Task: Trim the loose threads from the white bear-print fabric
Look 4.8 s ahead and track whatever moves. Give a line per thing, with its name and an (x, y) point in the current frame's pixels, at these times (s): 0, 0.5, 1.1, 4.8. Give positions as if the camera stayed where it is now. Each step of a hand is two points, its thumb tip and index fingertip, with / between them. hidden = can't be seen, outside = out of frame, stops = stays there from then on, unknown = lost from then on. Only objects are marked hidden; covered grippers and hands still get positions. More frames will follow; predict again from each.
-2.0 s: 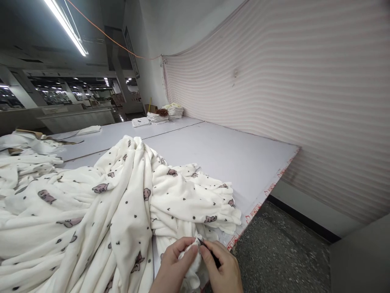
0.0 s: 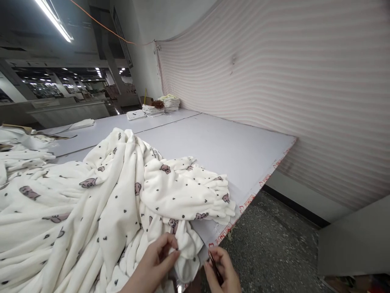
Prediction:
black thread snips: (208, 242) (205, 253) (204, 261) (207, 233)
white bear-print fabric: (131, 212) (130, 213) (130, 212) (124, 216)
left hand: (179, 250)/(177, 253) (172, 254)/(179, 255) (177, 254)/(174, 261) (168, 227)/(165, 226)

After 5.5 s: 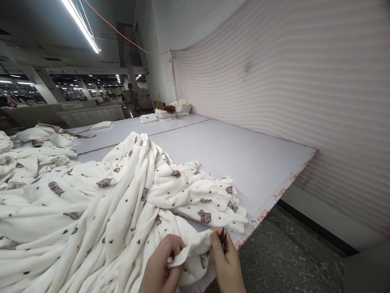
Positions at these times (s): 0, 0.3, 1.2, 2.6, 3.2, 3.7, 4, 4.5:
black thread snips: (222, 240) (221, 252) (215, 253) (212, 243) (207, 250) (216, 248) (213, 245) (214, 245)
white bear-print fabric: (138, 216) (139, 214) (141, 213) (143, 209) (143, 208) (145, 207) (146, 206) (149, 202)
left hand: (183, 258)/(181, 267) (189, 240)/(183, 246) (194, 247)/(206, 242) (200, 233)/(197, 242) (200, 235)/(201, 231) (201, 230)/(199, 237) (204, 231)/(201, 237) (206, 233)/(205, 240)
right hand: (211, 233)/(209, 244) (210, 239)/(210, 237) (207, 254)/(202, 248) (204, 237)/(200, 238) (203, 251)/(199, 239) (206, 246)/(204, 240) (205, 244)/(202, 233) (208, 243)/(202, 251)

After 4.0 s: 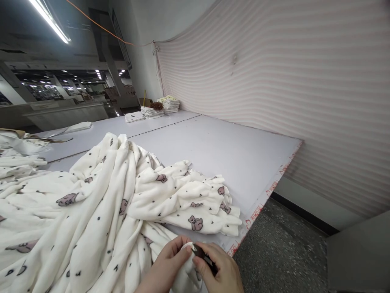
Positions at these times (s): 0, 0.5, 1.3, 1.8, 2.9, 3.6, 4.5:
black thread snips: (205, 257) (207, 257) (242, 229) (238, 249) (228, 281) (214, 266) (214, 262)
left hand: (194, 244)/(192, 250) (196, 246)/(196, 254) (198, 282)/(200, 262) (197, 259)/(204, 261) (196, 266)/(204, 272) (197, 255)/(196, 256) (203, 253)/(197, 258)
right hand: (196, 257)/(192, 244) (199, 257)/(194, 266) (230, 226)/(228, 235) (227, 243)/(229, 246) (216, 277)/(207, 272) (204, 263)/(202, 259) (200, 262)/(196, 256)

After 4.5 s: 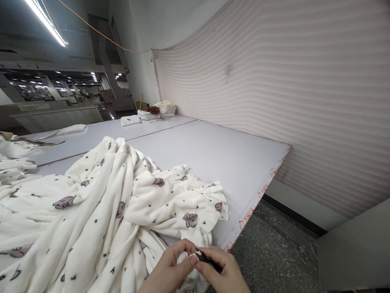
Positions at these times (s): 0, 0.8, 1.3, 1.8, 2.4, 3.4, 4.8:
black thread snips: (209, 260) (210, 251) (212, 245) (221, 235) (235, 263) (214, 262) (214, 233)
white bear-print fabric: (122, 225) (124, 220) (126, 216) (125, 215) (126, 220) (123, 223) (122, 223)
right hand: (196, 260)/(192, 255) (201, 246)/(200, 251) (205, 246)/(201, 235) (214, 217)/(210, 226) (216, 260)/(217, 255) (206, 260)/(201, 254) (205, 228)/(201, 236)

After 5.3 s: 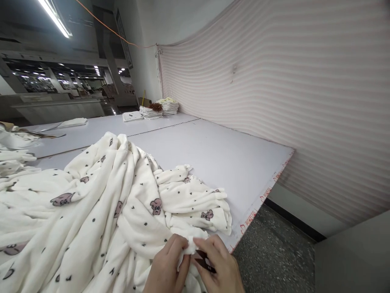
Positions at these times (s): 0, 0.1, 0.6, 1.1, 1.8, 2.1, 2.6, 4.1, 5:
black thread snips: (205, 261) (210, 267) (209, 261) (205, 254) (204, 247) (198, 242) (202, 240) (205, 239) (211, 249)
white bear-print fabric: (122, 223) (122, 223) (123, 222) (123, 220) (122, 219) (122, 219) (123, 218) (126, 214) (124, 217)
left hand: (183, 253)/(188, 255) (183, 252)/(188, 253) (182, 253)/(191, 246) (188, 244)/(190, 249) (185, 231)/(181, 245) (186, 233)/(186, 246) (187, 233)/(189, 241) (193, 232)/(195, 232) (196, 242)/(204, 243)
right hand: (198, 257)/(194, 241) (202, 260)/(194, 262) (202, 261)/(199, 250) (196, 251)/(196, 238) (196, 249)/(194, 235) (195, 245)/(192, 232) (200, 239)/(195, 230) (197, 235)/(195, 228) (207, 249)/(204, 244)

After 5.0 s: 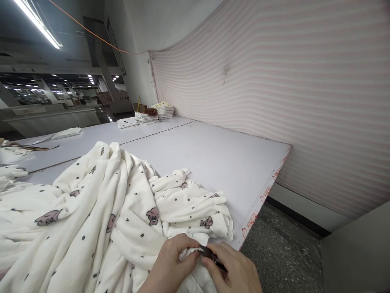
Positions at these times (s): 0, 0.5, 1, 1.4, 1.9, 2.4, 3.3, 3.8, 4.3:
black thread snips: (211, 257) (230, 233) (227, 254) (224, 265) (219, 275) (206, 257) (210, 259) (235, 241) hidden
white bear-print fabric: (118, 230) (122, 223) (123, 224) (123, 228) (122, 229) (120, 229) (118, 230) (123, 225) (122, 228)
left hand: (196, 251)/(204, 251) (192, 253)/(187, 265) (191, 259)/(195, 259) (186, 263)/(192, 272) (189, 266)/(194, 276) (193, 246)/(196, 254) (191, 252)/(194, 245) unknown
right hand: (207, 258)/(204, 252) (224, 225)/(222, 228) (219, 249)/(220, 232) (217, 266)/(211, 254) (213, 276)/(206, 266) (195, 254)/(196, 252) (195, 256)/(192, 251) (232, 238)/(228, 231) unknown

